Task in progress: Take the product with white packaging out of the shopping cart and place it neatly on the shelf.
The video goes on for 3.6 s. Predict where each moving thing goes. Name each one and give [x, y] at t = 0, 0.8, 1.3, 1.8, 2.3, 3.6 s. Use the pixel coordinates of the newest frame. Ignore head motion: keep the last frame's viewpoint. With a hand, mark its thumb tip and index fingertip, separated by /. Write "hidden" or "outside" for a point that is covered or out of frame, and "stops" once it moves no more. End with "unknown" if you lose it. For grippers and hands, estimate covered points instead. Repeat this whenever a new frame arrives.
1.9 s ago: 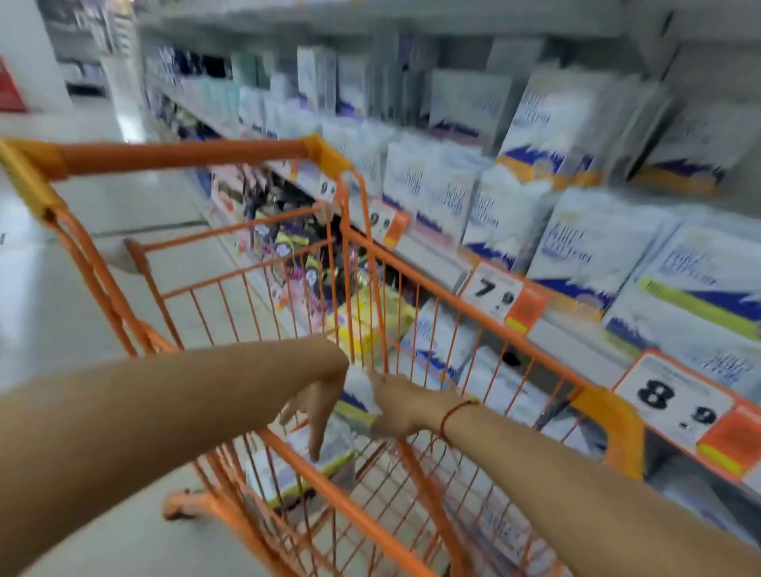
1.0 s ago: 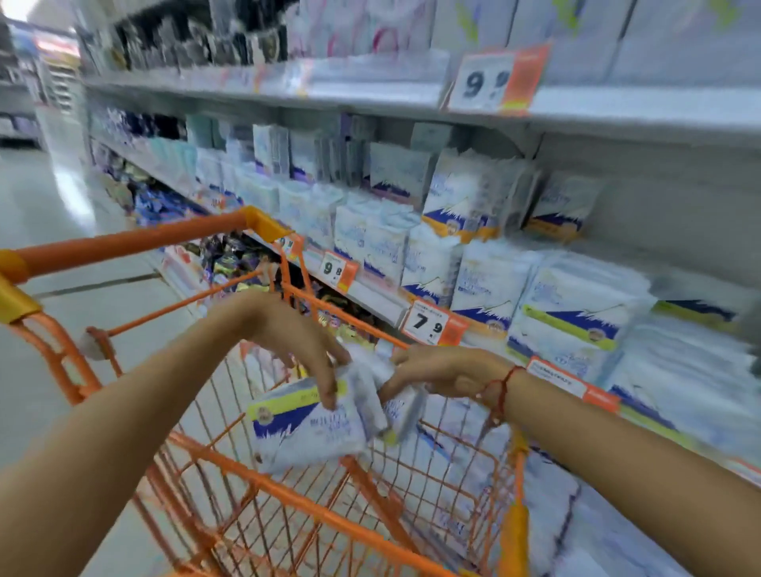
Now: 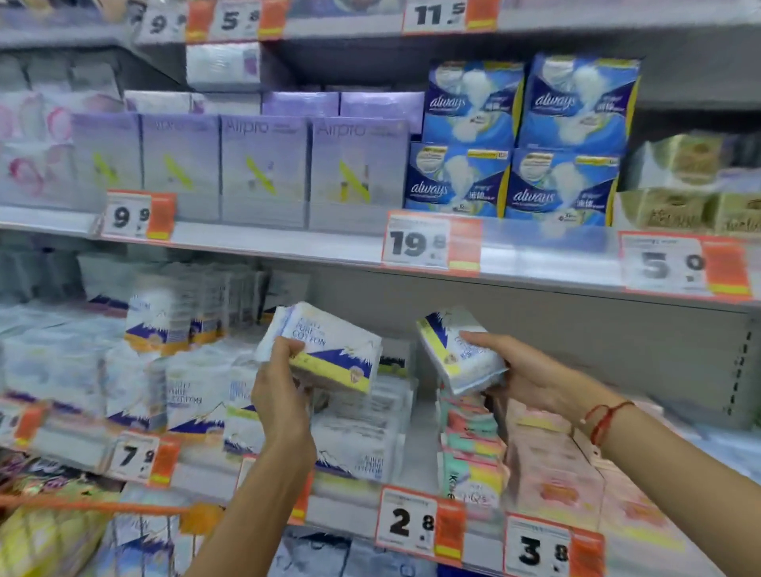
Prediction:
white Pure Cotton pad packs (bunch): [327, 347] [271, 341] [366, 361] [363, 387] [371, 393] [376, 373]
white Pure Cotton pad pack: [460, 350] [369, 372] hidden hidden hidden hidden
left hand: [302, 343]/[304, 355] [245, 346]/[243, 346] [353, 357]/[326, 312] [333, 402]/[356, 372] [325, 396]/[347, 369] [362, 357]/[370, 337]
right hand: [458, 341]/[456, 352] [366, 342]/[374, 321] [378, 368]/[393, 333] [376, 410]/[388, 357] [413, 410]/[407, 367] [399, 369]/[392, 346]

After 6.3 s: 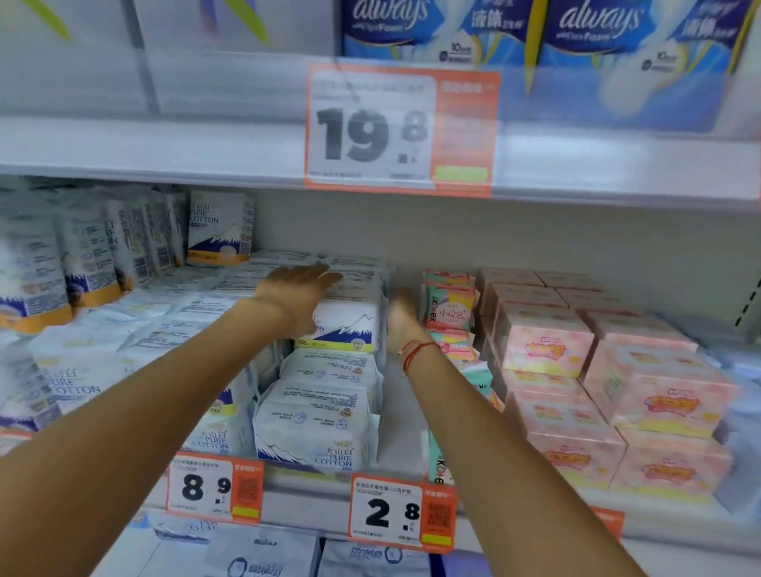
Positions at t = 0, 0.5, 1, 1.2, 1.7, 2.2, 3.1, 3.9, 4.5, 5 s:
left hand: [315, 319]/[340, 269] [311, 313]/[337, 280] [306, 324]/[333, 269] [266, 401]/[315, 351] [294, 430]/[307, 391] [297, 428]/[310, 377] [121, 401]/[142, 298] [147, 396]/[129, 297] [181, 414]/[138, 409] [213, 400]/[213, 308]

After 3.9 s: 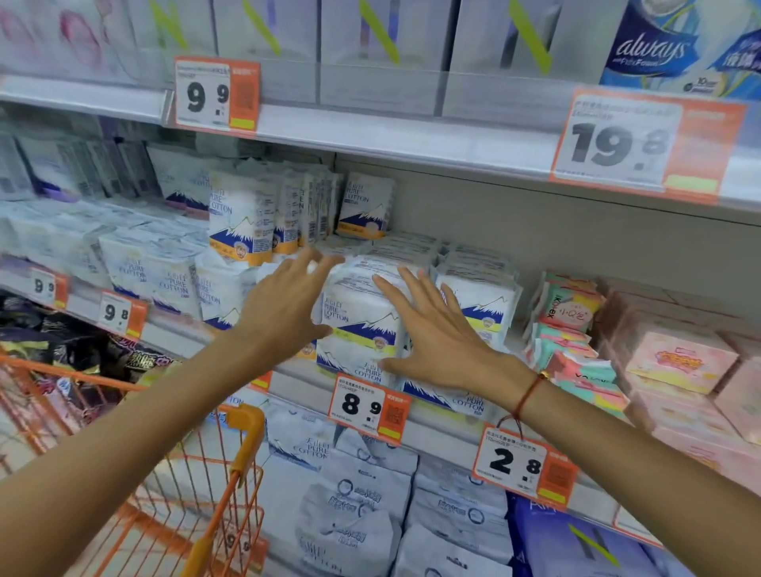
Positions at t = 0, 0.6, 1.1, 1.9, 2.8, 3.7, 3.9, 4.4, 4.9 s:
left hand: [341, 326]/[339, 250] [348, 348]/[315, 338] [380, 341]/[390, 270] [452, 306]/[477, 295] [575, 431]/[564, 374] [583, 329]/[592, 352] [572, 335]/[563, 341] [566, 365]/[554, 365] [566, 374]/[552, 369]
right hand: [374, 361]/[378, 269] [378, 363]/[373, 282] [465, 387]/[454, 344] [492, 331]/[507, 301] [604, 431]/[597, 384] [592, 437]/[574, 391] [634, 371]/[601, 351] [579, 366]/[569, 347] [604, 391]/[587, 374]

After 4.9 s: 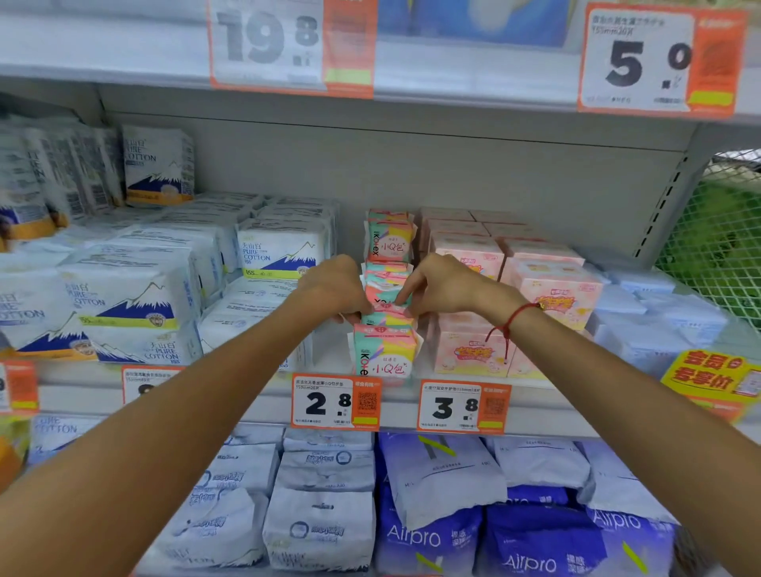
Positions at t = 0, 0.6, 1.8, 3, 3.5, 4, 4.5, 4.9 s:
left hand: [373, 304]/[363, 303] [370, 337]/[373, 317] [386, 259]/[378, 242] [448, 275]/[445, 236] [446, 262]/[444, 226] [446, 264]/[443, 227] [486, 269]/[494, 218] [540, 303]/[539, 246]
right hand: [405, 312]/[393, 300] [401, 357]/[390, 318] [392, 238]/[388, 212] [481, 274]/[473, 227] [470, 263]/[463, 231] [472, 263]/[459, 222] [554, 240]/[544, 215] [575, 314]/[554, 270]

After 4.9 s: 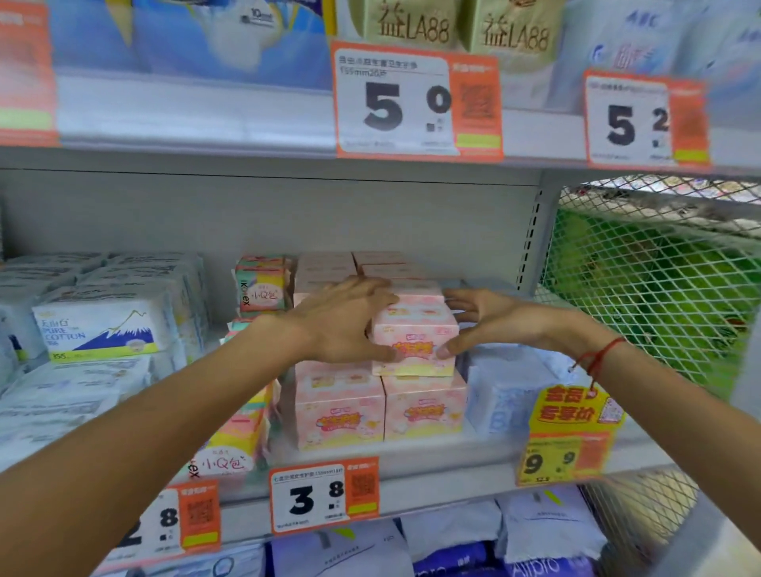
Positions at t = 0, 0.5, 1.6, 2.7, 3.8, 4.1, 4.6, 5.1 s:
pink liner box: [414, 340] [410, 324] [407, 326] [415, 327] [431, 318] stops
light blue pad pack: [556, 343] [556, 343] [556, 343] [556, 343] [550, 351] [538, 349] [529, 349] [536, 354]
left hand: [404, 353]/[404, 289] [406, 335]/[396, 292] [408, 333]/[398, 266] [375, 317]/[370, 299] [512, 410]/[511, 347] [513, 399]/[515, 345] [520, 389]/[505, 343] [467, 328]/[479, 329]
right hand: [442, 360]/[418, 314] [431, 335]/[414, 301] [450, 252]/[444, 266] [431, 336]/[424, 295] [577, 375]/[556, 323] [543, 356]/[533, 327] [539, 355]/[527, 323] [546, 348]/[524, 318]

